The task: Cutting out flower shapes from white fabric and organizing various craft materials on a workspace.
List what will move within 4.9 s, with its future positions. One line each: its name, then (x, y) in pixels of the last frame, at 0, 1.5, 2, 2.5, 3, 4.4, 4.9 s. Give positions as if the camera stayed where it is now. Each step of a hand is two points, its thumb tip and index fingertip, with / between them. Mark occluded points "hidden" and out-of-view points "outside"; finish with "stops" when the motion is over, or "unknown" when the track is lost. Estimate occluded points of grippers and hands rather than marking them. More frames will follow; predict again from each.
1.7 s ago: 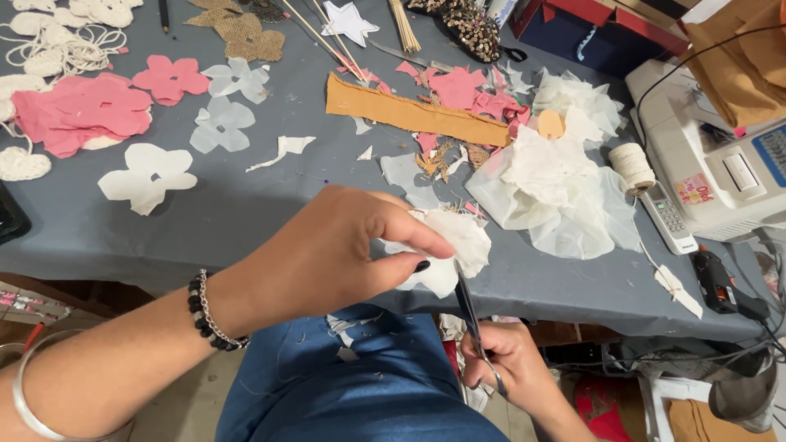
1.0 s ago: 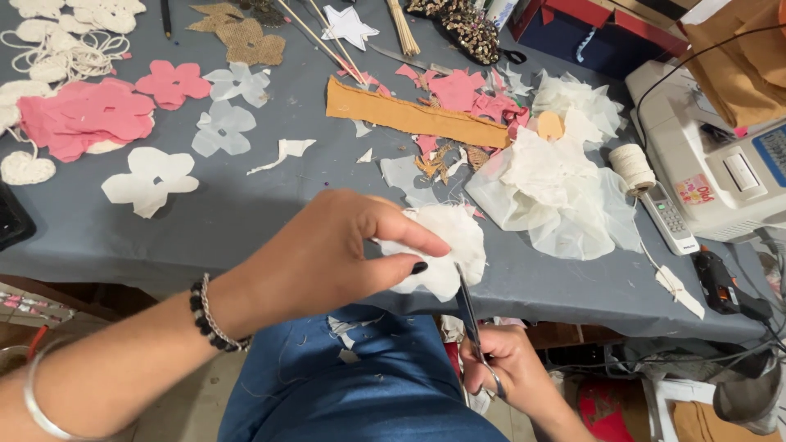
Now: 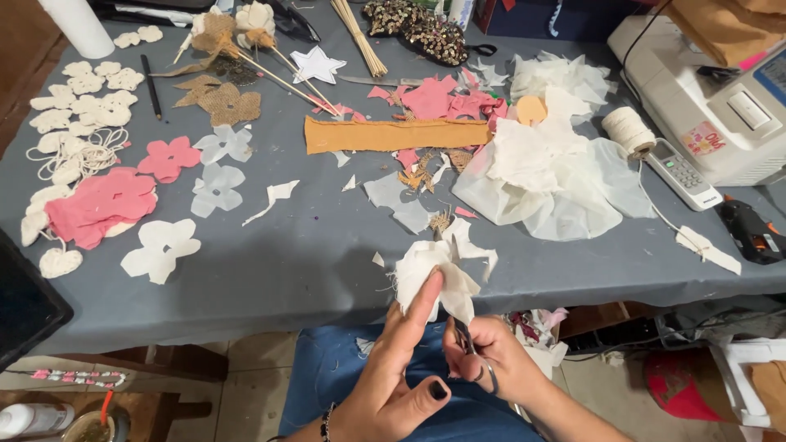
metal scissors: (462, 329) (472, 305) (464, 306) (471, 303) (509, 265) (464, 272) (430, 343)
white fabric flower cutout: (436, 277) (427, 286) (419, 278) (423, 283) (411, 285) (384, 282) (357, 298)
left hand: (447, 381)/(438, 275) (394, 342)/(427, 284) (385, 317)/(419, 276) (394, 322)/(425, 282) (402, 314)/(419, 290) (380, 306)/(373, 284) (361, 324)/(345, 298)
right hand: (473, 366)/(466, 365) (455, 347)/(477, 358) (470, 349)/(474, 354) (459, 336)/(479, 355) (506, 305)/(483, 325) (412, 305)/(414, 308) (438, 399)/(409, 379)

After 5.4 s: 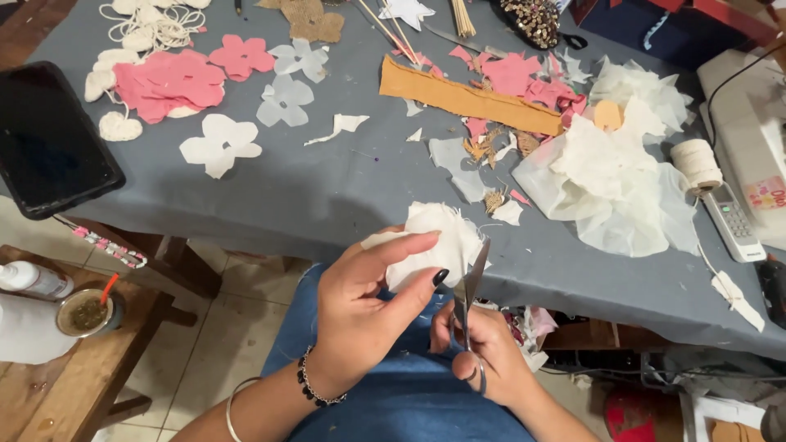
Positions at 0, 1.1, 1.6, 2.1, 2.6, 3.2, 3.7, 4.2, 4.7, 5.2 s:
metal scissors: (464, 302) (470, 302) (466, 301) (494, 297) (499, 300) (492, 299) (501, 282) (501, 279) (511, 272) (558, 268)
white fabric flower cutout: (435, 246) (446, 257) (442, 254) (490, 245) (482, 257) (471, 259) (484, 262) (486, 261) (480, 250) (470, 280)
left hand: (431, 274)/(430, 242) (436, 272)/(457, 246) (431, 269)/(458, 242) (481, 348)/(472, 244) (482, 392)/(464, 268) (481, 392)/(453, 270) (484, 386)/(461, 261) (471, 379)/(462, 264) (462, 321)/(461, 247) (465, 287)/(471, 265)
right hand: (470, 363)/(448, 349) (456, 347)/(469, 355) (446, 349)/(469, 354) (504, 355)/(485, 346) (524, 344)/(473, 343) (503, 332)/(469, 350) (501, 332)/(486, 331) (479, 318)/(495, 332) (497, 315)/(500, 334) (478, 288)/(487, 269)

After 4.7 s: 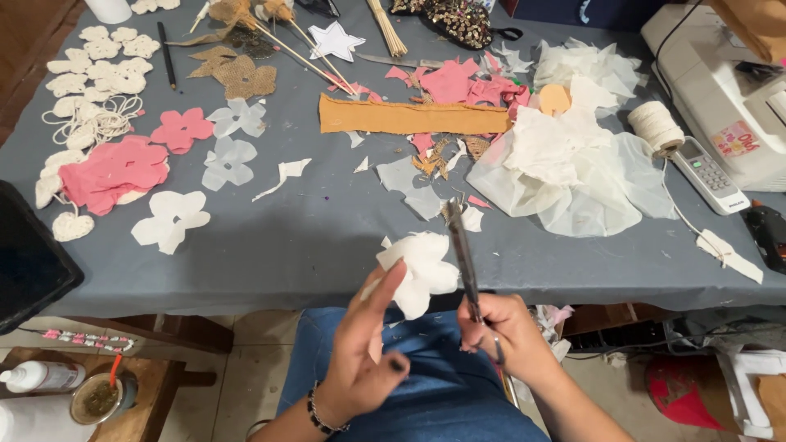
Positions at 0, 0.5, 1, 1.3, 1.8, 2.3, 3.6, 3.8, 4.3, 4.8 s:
metal scissors: (469, 280) (515, 266) (519, 262) (543, 279) (449, 335) (446, 335) (450, 329) (449, 327) (449, 320) (451, 317)
white fabric flower cutout: (419, 270) (427, 298) (420, 292) (402, 294) (387, 291) (392, 292) (406, 302) (416, 300) (410, 304) (406, 308)
left hand: (411, 346)/(402, 270) (417, 309)/(418, 286) (428, 309)/(430, 281) (411, 308)/(418, 280) (388, 309)/(410, 308) (380, 306)/(403, 312) (404, 316)/(415, 296) (412, 312)/(418, 293) (413, 314)/(415, 292) (409, 319)/(412, 292)
right hand: (461, 327)/(473, 344) (440, 302)/(448, 281) (447, 295)/(449, 291) (483, 304)/(482, 297) (451, 401)/(449, 370) (444, 393)/(451, 374) (456, 386)/(452, 370) (460, 385)/(451, 367) (448, 369)/(459, 365) (451, 363)/(459, 381)

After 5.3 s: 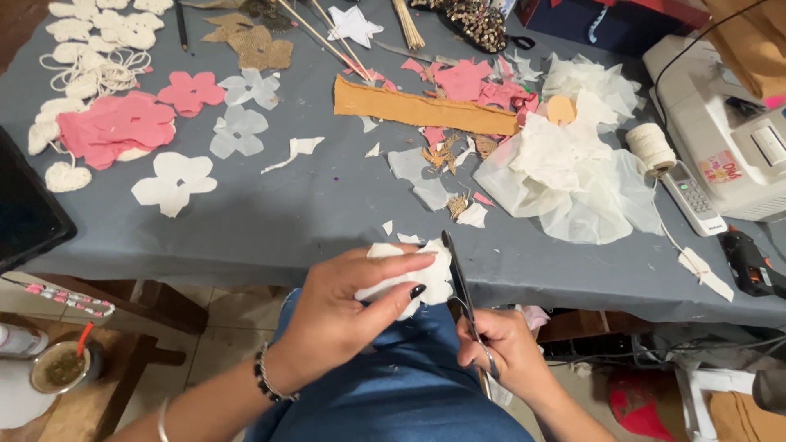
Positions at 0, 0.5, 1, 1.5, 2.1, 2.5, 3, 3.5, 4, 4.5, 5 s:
metal scissors: (464, 302) (467, 307) (467, 304) (464, 307) (464, 309) (495, 242) (438, 191) stops
white fabric flower cutout: (410, 275) (418, 279) (416, 280) (407, 281) (401, 276) (388, 228) (407, 180) (397, 169) (364, 197) (311, 226) (320, 233)
left hand: (411, 288)/(429, 261) (415, 291)/(446, 270) (409, 291)/(446, 274) (401, 293)/(439, 283) (388, 287)/(432, 287) (376, 242)/(416, 223) (391, 196)/(422, 153) (388, 169)/(370, 111) (348, 200)/(339, 149) (292, 232)/(285, 183) (312, 221)/(325, 212)
right hand: (454, 343)/(470, 359) (470, 353)/(470, 350) (465, 354)/(478, 352) (455, 362)/(484, 361) (464, 362)/(489, 370) (510, 283)/(514, 259) (479, 191)/(471, 175) (420, 166)/(418, 175) (383, 198)/(389, 149) (330, 207)/(320, 169) (339, 221)/(346, 187)

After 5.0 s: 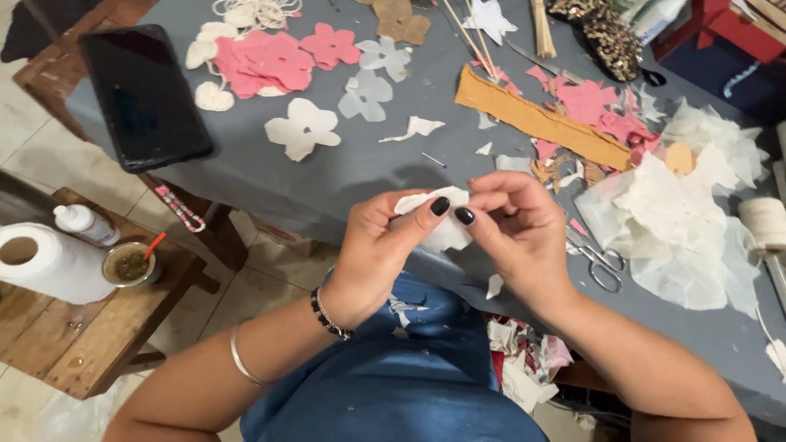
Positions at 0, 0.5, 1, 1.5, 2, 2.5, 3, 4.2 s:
metal scissors: (587, 252) (591, 240) (586, 242) (640, 253) (536, 323) (540, 318) (536, 311) (558, 316)
white fabric flower cutout: (438, 217) (450, 277) (461, 287) (461, 298) (485, 298) (489, 300) (484, 295) (478, 285)
left hand: (442, 204)/(450, 198) (462, 272)/(465, 271) (466, 282)/(469, 280) (452, 293)/(473, 279) (485, 290)/(502, 280) (483, 295)/(507, 282) (482, 288)/(504, 276) (488, 279)/(488, 276)
right hand: (459, 211)/(473, 180) (610, 275)/(604, 248) (624, 278)/(618, 253) (630, 310)/(625, 286) (552, 393)/(525, 360) (560, 386)/(538, 364) (538, 368)/(549, 369) (549, 375)/(560, 371)

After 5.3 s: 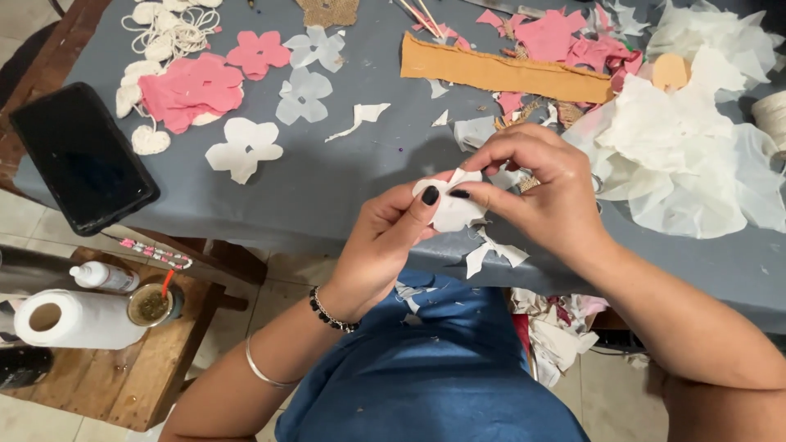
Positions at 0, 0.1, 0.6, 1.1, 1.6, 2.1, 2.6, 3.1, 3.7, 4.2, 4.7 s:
white fabric flower cutout: (450, 204) (447, 208) (392, 218) (284, 300) (312, 245) (538, 60) (532, 72) (511, 59) (524, 65) (513, 76) (512, 86)
sheer white flower template: hidden (452, 176) (428, 159) (260, 151) (252, 143) stops
left hand: (430, 194)/(454, 209) (426, 196)/(451, 182) (380, 234)/(398, 197) (271, 319)/(289, 283) (286, 271)/(318, 241) (541, 58)/(549, 38) (513, 75)/(514, 79) (504, 69)/(518, 70) (508, 80)/(533, 78) (511, 82)/(509, 75) (504, 72)/(525, 74)
right hand: (459, 184)/(468, 167) (460, 180)/(464, 170) (442, 146)/(453, 138) (216, 128)/(219, 121) (325, 116)/(318, 114) (541, 75)/(555, 46) (533, 75)/(548, 57) (523, 77)/(524, 45) (526, 79)/(544, 54) (512, 100)/(534, 69) (536, 76)/(532, 65)

